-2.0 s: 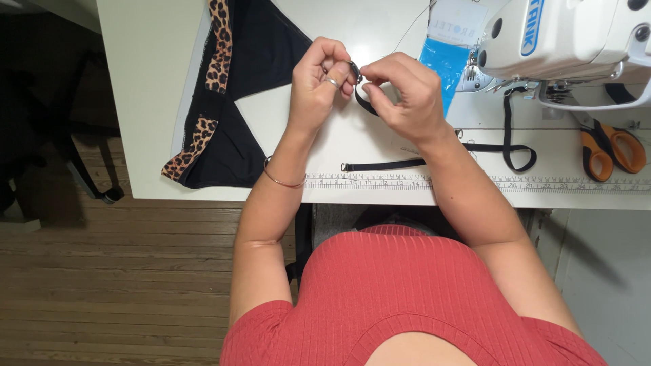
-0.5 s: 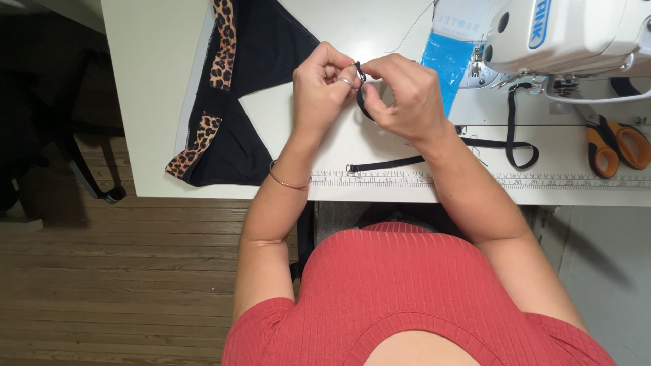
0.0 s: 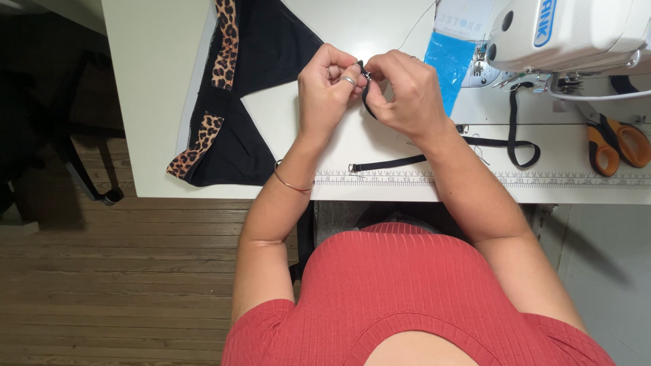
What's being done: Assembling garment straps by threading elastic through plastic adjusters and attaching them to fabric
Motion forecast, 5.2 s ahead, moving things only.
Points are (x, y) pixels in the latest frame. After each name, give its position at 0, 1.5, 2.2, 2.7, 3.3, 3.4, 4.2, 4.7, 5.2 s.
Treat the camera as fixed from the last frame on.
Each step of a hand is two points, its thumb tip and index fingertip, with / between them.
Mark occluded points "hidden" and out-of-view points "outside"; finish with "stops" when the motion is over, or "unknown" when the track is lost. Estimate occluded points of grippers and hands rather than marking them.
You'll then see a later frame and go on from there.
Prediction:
black elastic strap with metal hooks: (367, 105) (374, 110) (390, 122) (374, 126) (425, 94) (444, 95) (351, 87) (385, 147) (373, 126)
left hand: (356, 67)/(355, 69) (362, 76)/(362, 79) (353, 76)/(353, 78) (344, 76)/(345, 76) (305, 65)/(309, 68) (306, 67)/(311, 70) (338, 81)/(346, 87) (379, 123)/(378, 130) (369, 88)/(371, 87)
right hand: (377, 82)/(371, 73) (397, 86)/(398, 70) (407, 99)/(411, 78) (370, 92)/(374, 51) (525, 127)/(519, 139) (567, 128)/(559, 133) (481, 133)/(474, 125) (381, 127)/(386, 120) (379, 86)/(374, 85)

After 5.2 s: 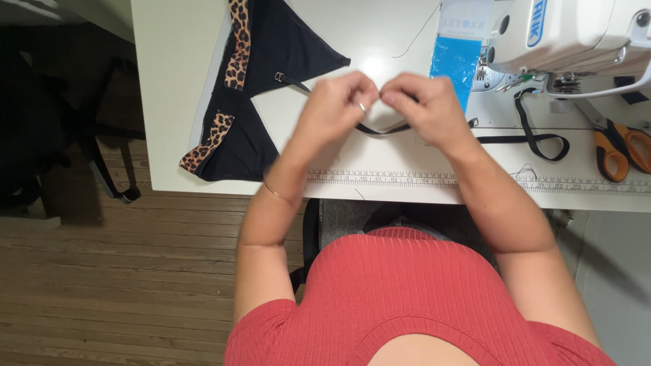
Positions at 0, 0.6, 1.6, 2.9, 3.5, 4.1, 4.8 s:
black bikini top with leopard trim: (244, 96) (244, 90) (255, 89) (256, 91) (251, 100) (270, 137) (292, 98)
black elastic strap with metal hooks: (376, 131) (363, 133) (367, 147) (411, 93) (480, 132) (403, 106) (361, 82)
left hand: (373, 95)/(375, 94) (337, 66)/(334, 55) (353, 69)/(347, 48) (347, 60)/(354, 59) (341, 62)/(347, 55) (373, 92)/(384, 74) (279, 51)/(282, 48)
right hand: (382, 93)/(378, 92) (378, 58)/(378, 67) (373, 59)/(372, 66) (435, 104)/(424, 93) outside/(632, 217) (418, 109)/(421, 125) (428, 121)/(425, 121)

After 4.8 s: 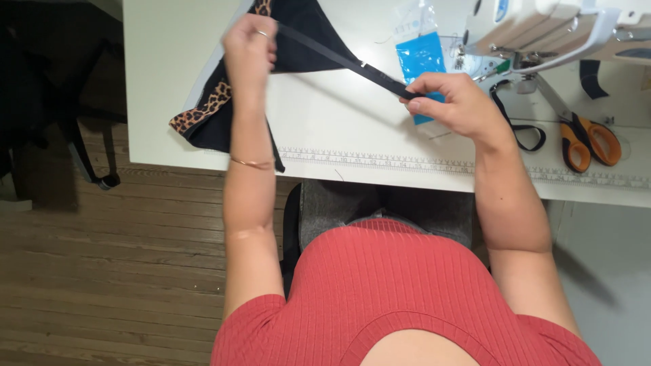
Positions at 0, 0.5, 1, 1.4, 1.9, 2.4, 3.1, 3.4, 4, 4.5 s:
black bikini top with leopard trim: (277, 59) (267, 76) (264, 76) (264, 76) (266, 77) (276, 82) (279, 97) (271, 84) (312, 92) (310, 85)
black elastic strap with metal hooks: (348, 64) (280, 45) (279, 58) (280, 68) (285, 74) (341, 81) (323, 65) (362, 83) (374, 92) (371, 80)
left hand: (269, 29)/(273, 27) (170, 7)/(179, 17) (355, 85)/(352, 51) (353, 83)/(353, 71) (366, 90)/(369, 80) (348, 84)/(349, 74) (310, 64)/(317, 56) (367, 100)/(376, 81) (348, 72)/(354, 57) (322, 66)/(338, 52)
right hand: (410, 105)/(407, 105) (366, 91)/(350, 72) (363, 74)/(360, 61) (361, 82)/(363, 72) (368, 90)/(373, 88) (397, 114)/(401, 111) (369, 84)/(363, 70) (387, 115)/(378, 41) (430, 112)/(429, 127) (439, 114)/(446, 127)

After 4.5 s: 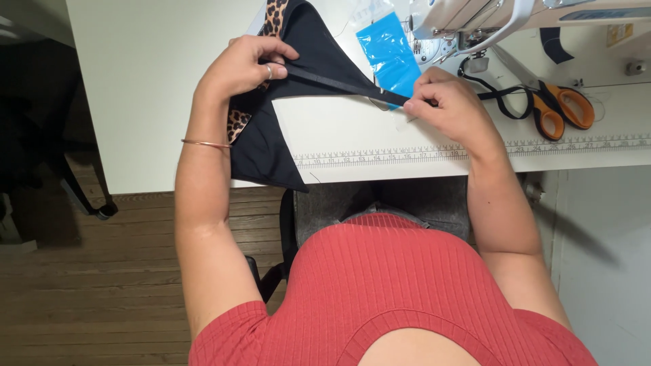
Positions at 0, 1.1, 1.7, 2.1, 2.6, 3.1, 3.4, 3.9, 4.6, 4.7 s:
black bikini top with leopard trim: (267, 98) (231, 84) stops
black elastic strap with metal hooks: (331, 81) (310, 21) (301, 25) stops
black elastic strap with metal hooks: (498, 94) (512, 101) (431, 132) (428, 119) (402, 139) (366, 135) (392, 172) (404, 140) (392, 142) (393, 143)
left hand: (282, 74)/(296, 58) (283, 26)/(287, 10) (327, 118)/(326, 118) (280, 101)/(281, 104) (405, 136)/(417, 98) (407, 131)/(402, 140) (407, 134)/(409, 127) (398, 123)/(410, 114) (395, 134)/(401, 126) (393, 137)/(399, 128)
right hand: (406, 105)/(415, 117) (402, 109)/(419, 95) (434, 130)/(435, 127) (544, 130)/(544, 125) (418, 145)/(433, 119) (412, 119)/(409, 115) (406, 125)/(407, 123) (403, 142)/(411, 117) (410, 130)/(410, 127) (412, 135)/(412, 134)

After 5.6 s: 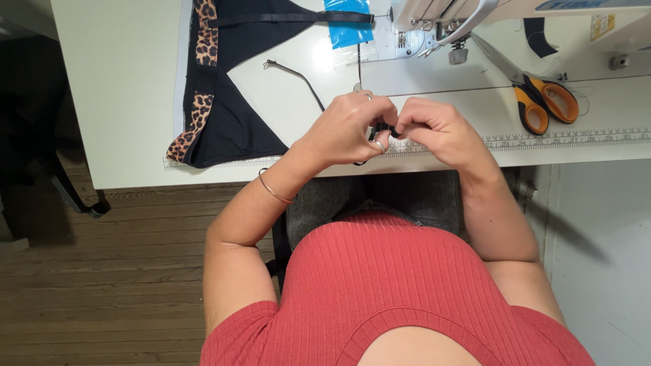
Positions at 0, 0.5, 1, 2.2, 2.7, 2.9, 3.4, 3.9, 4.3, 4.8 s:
black elastic strap with metal hooks: (378, 128) (380, 128) (380, 126) (342, 100) (328, 41) (331, 34) (320, 63) (353, 76) (352, 89) (352, 93)
left hand: (386, 133)/(393, 123) (387, 132)/(398, 123) (387, 132)/(396, 121) (332, 104)/(339, 99) (309, 41)/(315, 37) (315, 33)/(311, 33) (336, 86)/(334, 32) (356, 82)/(365, 67) (360, 96)/(356, 86) (351, 100)/(350, 89)
right hand: (402, 130)/(397, 137) (402, 139)/(407, 143) (420, 137)/(421, 149) (388, 100)/(401, 85) (384, 44)/(380, 47) (387, 26)/(383, 35) (379, 59)/(373, 50) (390, 79)/(384, 82) (391, 94)/(383, 114) (406, 99)/(401, 82)

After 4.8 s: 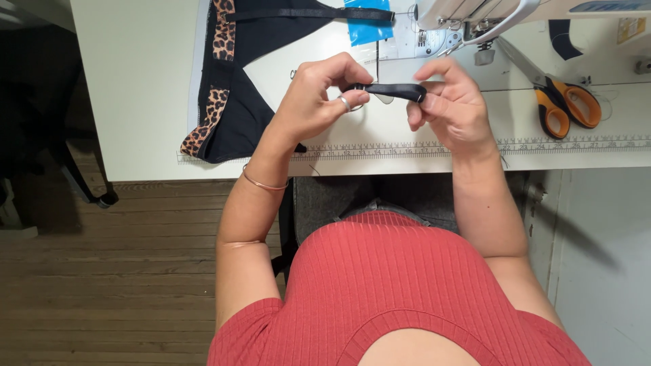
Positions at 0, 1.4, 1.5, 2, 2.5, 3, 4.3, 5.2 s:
black bikini top with leopard trim: (236, 69) (236, 69) (236, 69) (236, 84) (242, 82) (243, 81) stops
black elastic strap with metal hooks: (368, 88) (378, 134) (372, 142) (357, 161) (348, 159) (348, 162) stops
left hand: (368, 95)/(368, 84) (335, 196)/(338, 207) (345, 195)/(350, 201) (301, 141)/(296, 134) (310, 130)/(309, 127) (311, 129)/(310, 130) (311, 127)/(312, 123) (308, 126)/(310, 122)
right hand: (424, 96)/(419, 78) (407, 87)/(411, 78) (386, 98)/(383, 90) (325, 129)/(322, 129) (317, 120)/(319, 115) (319, 121)/(313, 118) (325, 124)/(317, 123) (319, 121)/(329, 130)

